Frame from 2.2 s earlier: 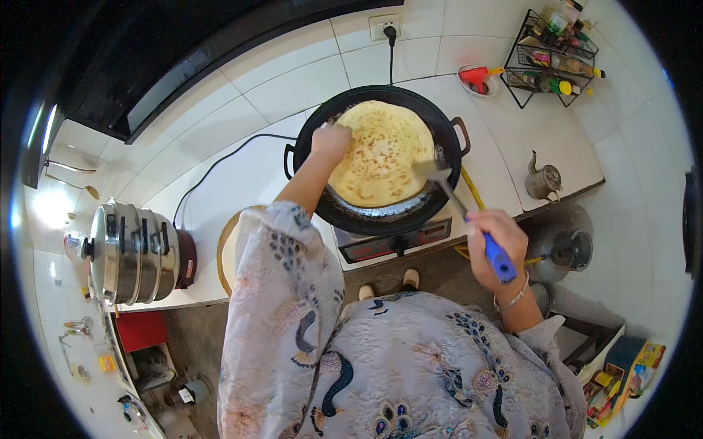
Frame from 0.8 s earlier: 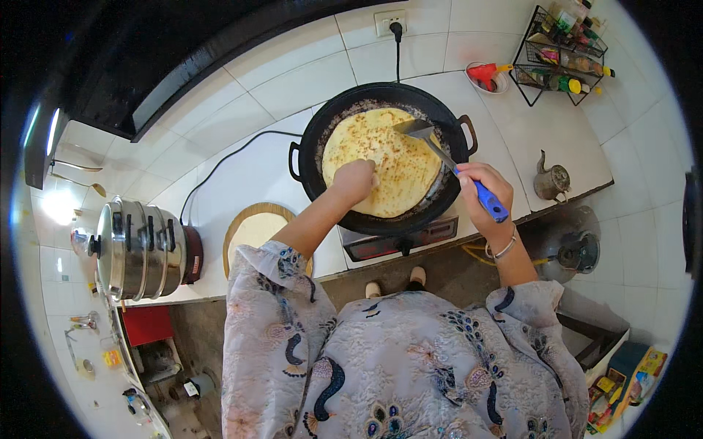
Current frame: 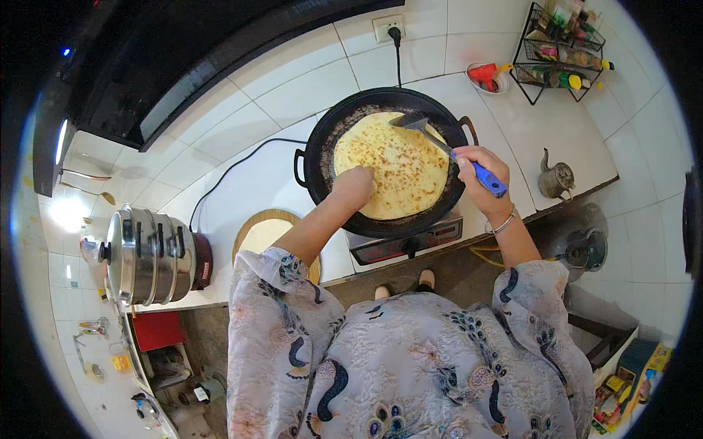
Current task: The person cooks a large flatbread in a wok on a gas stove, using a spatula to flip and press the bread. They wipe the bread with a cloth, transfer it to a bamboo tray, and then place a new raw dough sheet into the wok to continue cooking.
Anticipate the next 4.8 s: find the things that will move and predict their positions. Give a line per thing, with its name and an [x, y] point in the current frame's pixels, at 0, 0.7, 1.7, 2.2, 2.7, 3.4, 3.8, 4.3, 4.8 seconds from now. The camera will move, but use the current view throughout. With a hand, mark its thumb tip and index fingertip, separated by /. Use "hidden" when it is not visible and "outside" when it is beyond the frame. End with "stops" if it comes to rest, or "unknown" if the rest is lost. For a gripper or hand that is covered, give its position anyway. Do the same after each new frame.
large golden flatbread: [391, 165] [390, 167] [384, 163] [381, 160] [381, 160] [377, 156] [425, 77] [386, 166] [386, 166]
metal spatula with blue handle: [448, 150] [463, 178] [449, 214] [508, 196] [498, 204] [437, 192] [483, 149] [461, 137] [444, 174]
crumpled white cloth: [367, 168] [357, 167] [370, 166] [354, 182] [310, 159] [287, 180] [287, 175] [279, 194] [283, 192]
left hand: [370, 183]/[364, 179] [354, 161]/[350, 158] [364, 173]/[363, 170] [344, 181]/[343, 177] [297, 165]/[296, 157] [282, 185]/[278, 180] [280, 183]/[278, 178] [275, 199]/[273, 193] [277, 197]/[275, 192]
right hand: [466, 162]/[465, 159] [483, 195]/[481, 193] [462, 228]/[465, 222] [569, 199]/[553, 192] [564, 222]/[553, 217] [453, 206]/[444, 205] [492, 185]/[493, 166] [499, 200]/[500, 174] [495, 220]/[483, 199]

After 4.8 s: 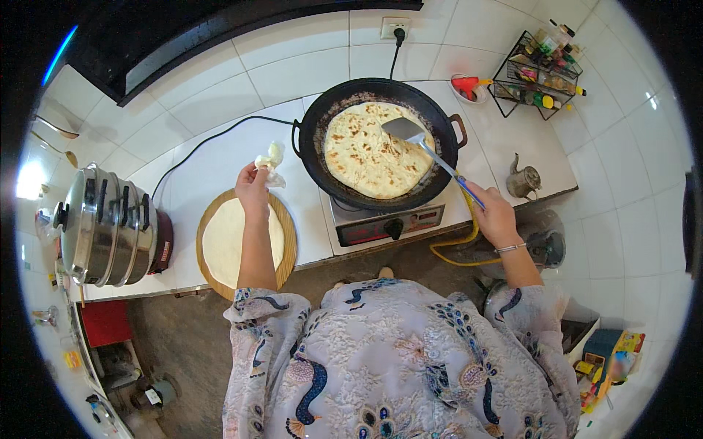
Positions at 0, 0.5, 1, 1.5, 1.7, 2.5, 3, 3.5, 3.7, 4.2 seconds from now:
metal spatula with blue handle: [437, 160] [444, 164] [450, 163] [454, 160] [448, 156] [468, 184] [472, 185] [452, 173] [458, 170] [477, 172]
crumpled white cloth: [270, 162] [353, 167] [363, 164] [309, 166] [316, 176] [340, 171] [350, 170] [342, 172] [351, 177] [380, 173]
left hand: [264, 166]/[261, 162] [345, 161]/[343, 157] [364, 151]/[371, 136] [284, 168]/[292, 136] [300, 180]/[299, 172] [341, 161]/[341, 161] [343, 170]/[342, 167] [338, 165]/[334, 164] [345, 168]/[343, 169] [372, 168]/[370, 167]
right hand: [480, 205]/[471, 185] [486, 208]/[480, 187] [490, 208]/[486, 185] [494, 204]/[490, 182] [490, 200]/[486, 178] [518, 224]/[511, 204] [525, 222]/[517, 201] [504, 213]/[498, 192] [512, 210]/[505, 191] [524, 208]/[516, 189]

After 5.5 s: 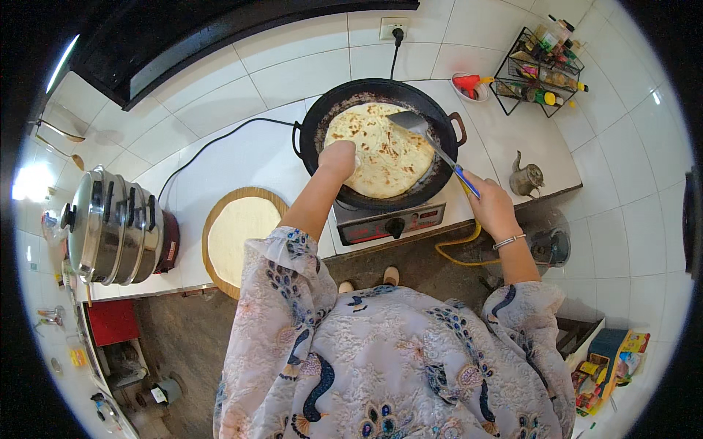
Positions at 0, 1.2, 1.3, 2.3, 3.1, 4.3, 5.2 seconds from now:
metal spatula with blue handle: [439, 153] [443, 185] [436, 182] [435, 183] [439, 180] [437, 188] [437, 188]
crumpled white cloth: [357, 161] [331, 166] [322, 177] [339, 168] [343, 164] [412, 344] outside
left hand: [348, 157]/[348, 156] [325, 160]/[323, 156] [314, 166]/[314, 163] [326, 167]/[325, 158] [339, 171]/[333, 154] [405, 334]/[413, 328] outside
right hand: [475, 193]/[468, 173] [474, 237]/[474, 222] [472, 238]/[465, 228] [463, 236]/[461, 223] [475, 223]/[483, 204] [431, 354]/[425, 350] outside

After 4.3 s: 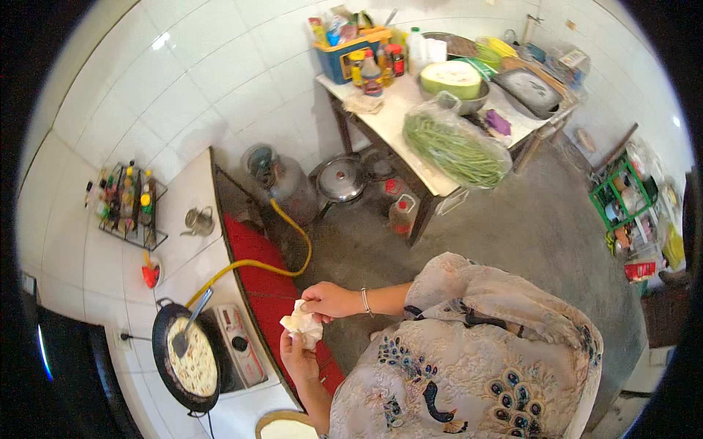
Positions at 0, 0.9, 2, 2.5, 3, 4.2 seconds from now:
crumpled white cloth: [303, 325] [488, 185] [565, 123] [538, 90] [550, 108] hidden
round bamboo tray: [538, 75] [538, 75] [538, 75] [538, 77] [542, 41] [495, 343]
left hand: [295, 334]/[294, 325] [471, 188]/[471, 184] [557, 117]/[557, 115] [536, 92]/[532, 88] [557, 115]/[548, 111] [514, 370]/[506, 366]
right hand: [304, 307]/[308, 311] [509, 175]/[505, 184] [573, 125]/[568, 127] [555, 97]/[549, 100] [560, 57]/[553, 56] [484, 284]/[472, 290]

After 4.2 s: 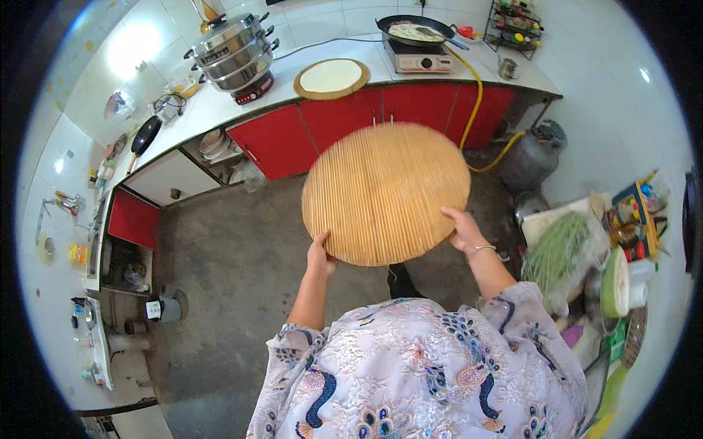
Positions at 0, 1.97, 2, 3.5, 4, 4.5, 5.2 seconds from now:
crumpled white cloth: hidden [358, 136] [361, 137] [485, 76] [473, 80] [485, 84] [480, 84]
round bamboo tray: [386, 194] [442, 106] [445, 108] [541, 57] [536, 55] [533, 56] [536, 39]
left hand: [327, 233]/[334, 233] [351, 130]/[355, 134] [355, 130]/[359, 135] [474, 66]/[479, 74] [464, 73]/[467, 78] [475, 76]/[479, 82] [471, 76]/[474, 82]
right hand: [446, 209]/[439, 207] [468, 134]/[470, 139] [473, 137]/[475, 142] [571, 97]/[569, 98] [547, 85]/[543, 85] [531, 97]/[526, 103] [502, 80]/[502, 82]

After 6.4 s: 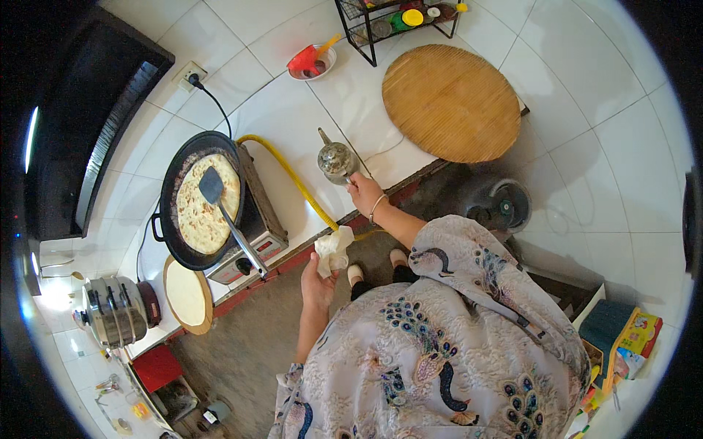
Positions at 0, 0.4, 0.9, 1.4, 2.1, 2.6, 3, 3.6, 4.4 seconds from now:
crumpled white cloth: [333, 250] [334, 250] [335, 264] [353, 253] [360, 254] [360, 260] [359, 256] [363, 264] [266, 308]
round bamboo tray: [451, 103] [451, 103] [451, 103] [451, 103] [468, 128] [455, 130] [446, 124] [455, 116] [400, 166]
left hand: [312, 254]/[323, 249] [312, 256]/[323, 250] [314, 268]/[324, 264] [333, 255]/[344, 252] [342, 254]/[352, 252] [343, 261]/[353, 258] [344, 256]/[352, 254] [348, 264]/[355, 262] [253, 313]/[258, 307]
right hand: [350, 186]/[354, 183] [352, 194]/[355, 189] [392, 158]/[389, 152] [449, 154]/[448, 155] [459, 172]/[452, 175] [478, 183]/[473, 186] [486, 170]/[480, 169] [496, 173]/[491, 172] [300, 232]/[300, 224]

